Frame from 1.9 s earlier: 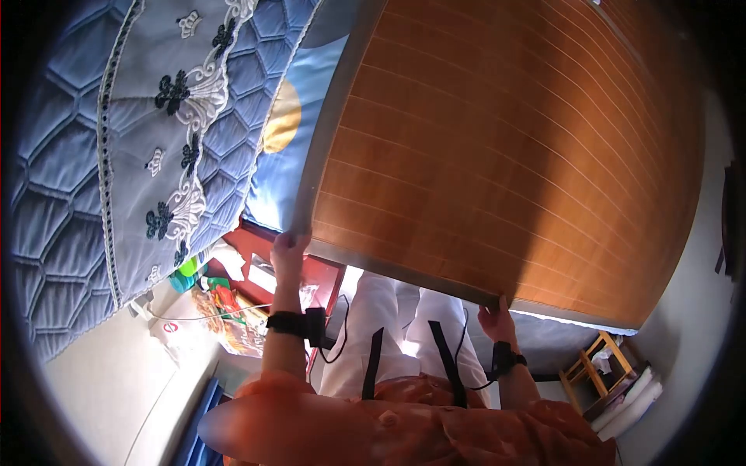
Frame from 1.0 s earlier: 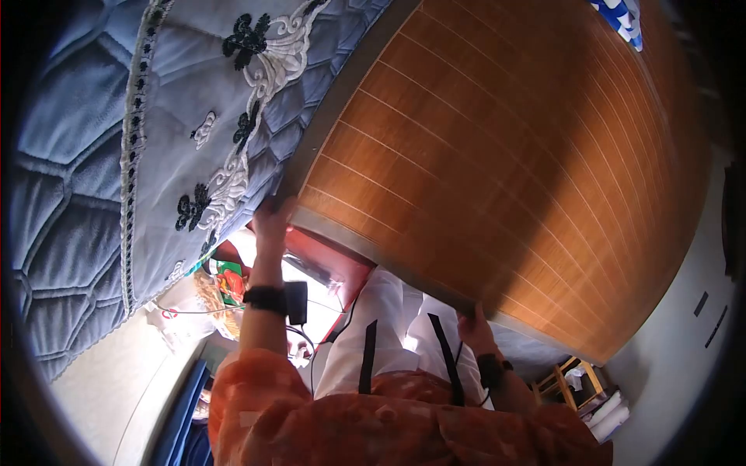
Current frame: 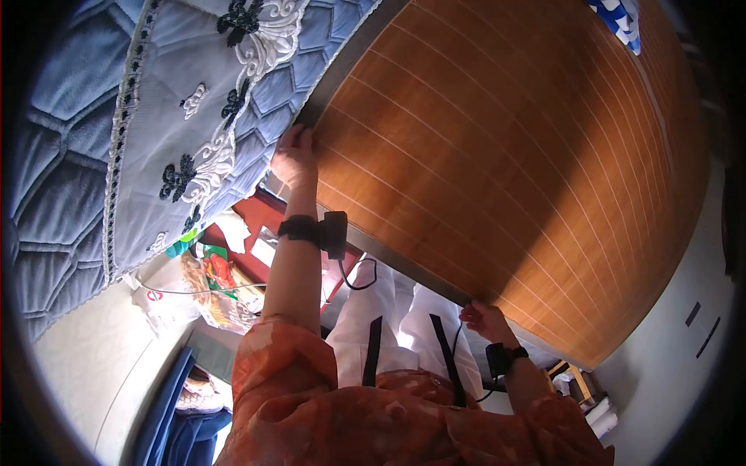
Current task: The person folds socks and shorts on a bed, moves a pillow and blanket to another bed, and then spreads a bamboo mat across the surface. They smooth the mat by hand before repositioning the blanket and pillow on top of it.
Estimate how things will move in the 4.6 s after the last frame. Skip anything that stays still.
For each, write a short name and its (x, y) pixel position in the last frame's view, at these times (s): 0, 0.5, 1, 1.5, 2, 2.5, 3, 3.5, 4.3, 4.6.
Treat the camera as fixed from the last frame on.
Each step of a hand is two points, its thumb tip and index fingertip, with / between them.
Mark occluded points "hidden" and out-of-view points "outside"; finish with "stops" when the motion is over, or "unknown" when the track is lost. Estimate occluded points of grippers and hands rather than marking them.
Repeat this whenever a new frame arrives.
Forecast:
bamboo mat: (548, 151) (546, 150) (550, 168) (550, 168) (550, 168) (550, 168) (550, 168) (550, 168) (636, 300) (642, 289)
left hand: (308, 131)/(300, 128) (313, 143)/(310, 147) (302, 149)/(296, 150) (299, 126)/(291, 129) (373, 214)/(366, 229) (500, 296)/(494, 306) (525, 307)/(519, 305) (563, 348)/(555, 346) (579, 338)/(570, 343) (581, 338)/(573, 343)
right hand: (477, 301)/(470, 308) (492, 309)/(486, 314) (526, 315)/(519, 319) (508, 314)/(501, 318) (521, 345)/(513, 344) (555, 390)/(551, 388) (576, 389)/(572, 386) (586, 377)/(582, 376) (601, 356)/(595, 356) (600, 356)/(596, 355)

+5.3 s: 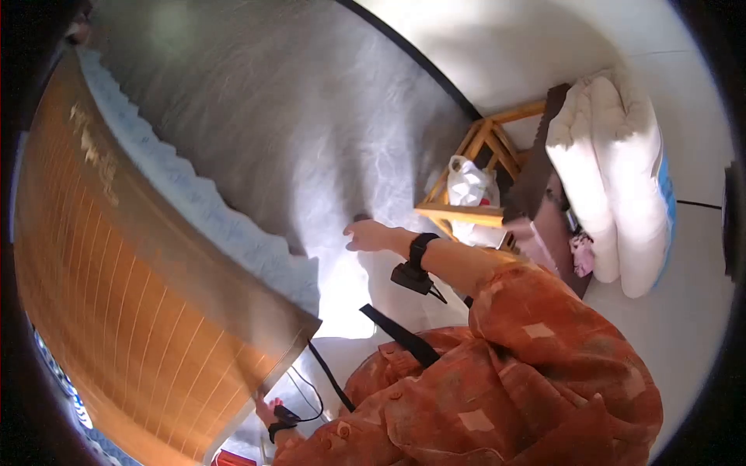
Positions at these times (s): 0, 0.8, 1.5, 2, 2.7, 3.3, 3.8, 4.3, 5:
left hand: (255, 392)/(259, 396) (264, 322)/(270, 322) (154, 139)/(159, 140) (80, 63)/(82, 62) (80, 64)/(81, 63) (74, 63)/(74, 64) unknown
right hand: (348, 247)/(347, 234) (275, 41)/(274, 46) outside outside unknown

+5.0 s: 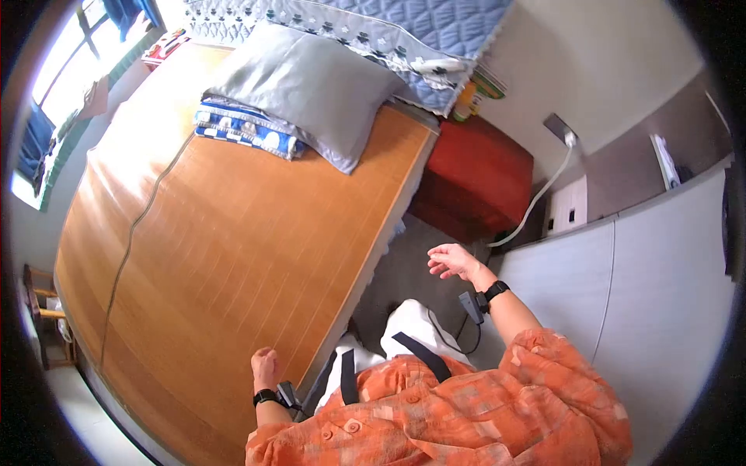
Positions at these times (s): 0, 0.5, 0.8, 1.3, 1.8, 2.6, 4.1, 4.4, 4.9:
gray pillow: (305, 89) (305, 89) (306, 89) (318, 103) (350, 146) (373, 157) (272, 177) (272, 182) (318, 210)
blue and white striped blanket: (247, 130) (247, 130) (247, 130) (247, 130) (261, 100) (248, 161) (315, 235) (320, 233) (303, 148)
left hand: (273, 353)/(271, 349) (312, 317)/(310, 320) (320, 284)/(317, 288) (283, 152)/(272, 163) (278, 151)/(286, 154) (320, 212)/(312, 212) (262, 234)/(265, 246) (261, 223)/(262, 237) (274, 275)/(284, 276)
right hand: (432, 255)/(429, 256) (362, 134)/(371, 138) (345, 120)/(345, 127) (393, 128)/(386, 138) (470, 169)/(468, 177) (490, 165)/(489, 169) (280, 105)/(284, 100) (283, 117)/(282, 120) (359, 153)/(367, 171)

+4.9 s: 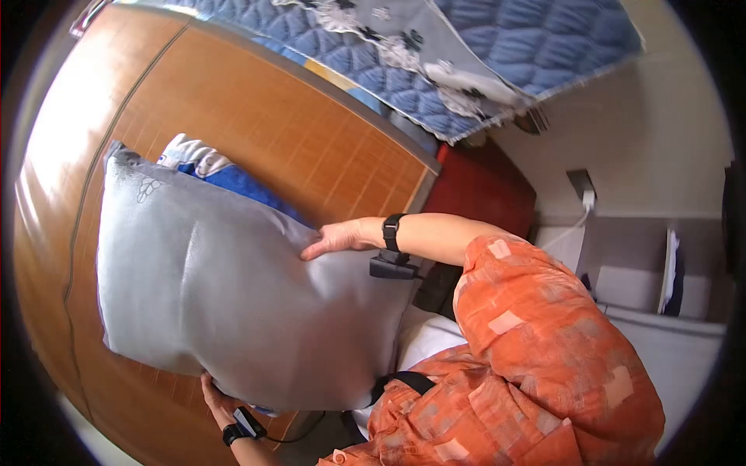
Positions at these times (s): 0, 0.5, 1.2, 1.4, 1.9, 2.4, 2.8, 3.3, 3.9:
bamboo mat: (152, 116) (152, 116) (152, 116) (152, 116) (152, 116) (152, 116) (160, 302) (168, 270) (199, 237)
gray pillow: (245, 285) (366, 456) (531, 308) (536, 266) (516, 255) (528, 225) stops
blue and white striped blanket: (227, 177) (402, 324) (475, 460) (490, 357) (467, 279) (461, 292) stops
left hand: (202, 372)/(212, 360) outside (518, 413)/(514, 400) (546, 311)/(538, 297) (494, 305)/(479, 288) (366, 371)/(359, 346) (372, 371)/(370, 341) (379, 350)/(376, 314) (386, 255)/(371, 208)
right hand: (303, 258)/(315, 256) (479, 448)/(461, 441) (564, 368)/(558, 348) (579, 315)/(568, 307) (566, 289)/(564, 284) (440, 306)/(430, 298) (404, 261)/(396, 264) (407, 233)/(406, 249) (434, 163)/(427, 167)

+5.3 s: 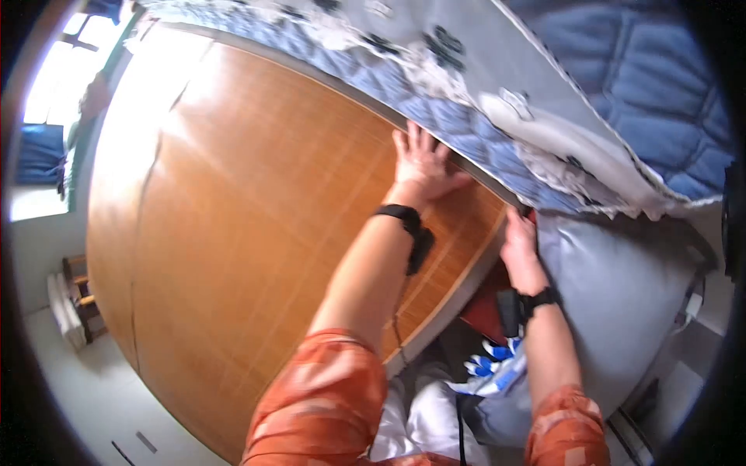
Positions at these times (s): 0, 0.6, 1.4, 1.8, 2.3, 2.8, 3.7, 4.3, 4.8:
bamboo mat: (233, 204) (207, 184) (225, 201) (258, 226) (258, 226) (258, 226) (229, 257) (211, 226) (227, 196)
left hand: (466, 179)/(446, 137) (331, 108)/(311, 70) (339, 112)/(319, 84) (338, 246)/(319, 213) (338, 244)/(320, 213) (376, 277)/(363, 246) (461, 279)/(461, 243) (393, 234)/(373, 197) (414, 148)/(393, 110)
right hand: (510, 204)/(505, 202) (408, 167)/(416, 132) (408, 162)/(415, 127) (403, 173)/(413, 144) (464, 203)/(477, 175) (422, 343)/(423, 342) (454, 320)/(446, 317) (453, 206)/(466, 174) (454, 197)/(468, 164)

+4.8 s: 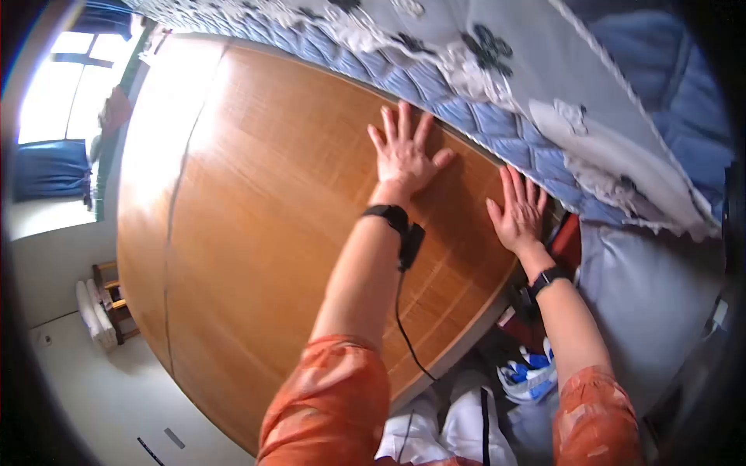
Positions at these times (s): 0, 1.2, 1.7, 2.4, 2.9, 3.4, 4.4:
bamboo mat: (256, 210) (298, 253) (304, 259) (295, 224) (274, 210) (238, 203) (238, 203)
left hand: (450, 152)/(426, 112) (460, 363)/(477, 337) unknown
right hand: (493, 202)/(507, 167) (521, 278)/(517, 286) (530, 270)/(529, 285) (497, 226)/(521, 190) (488, 200)/(509, 169) (478, 199)/(497, 167) (368, 140)/(363, 103)

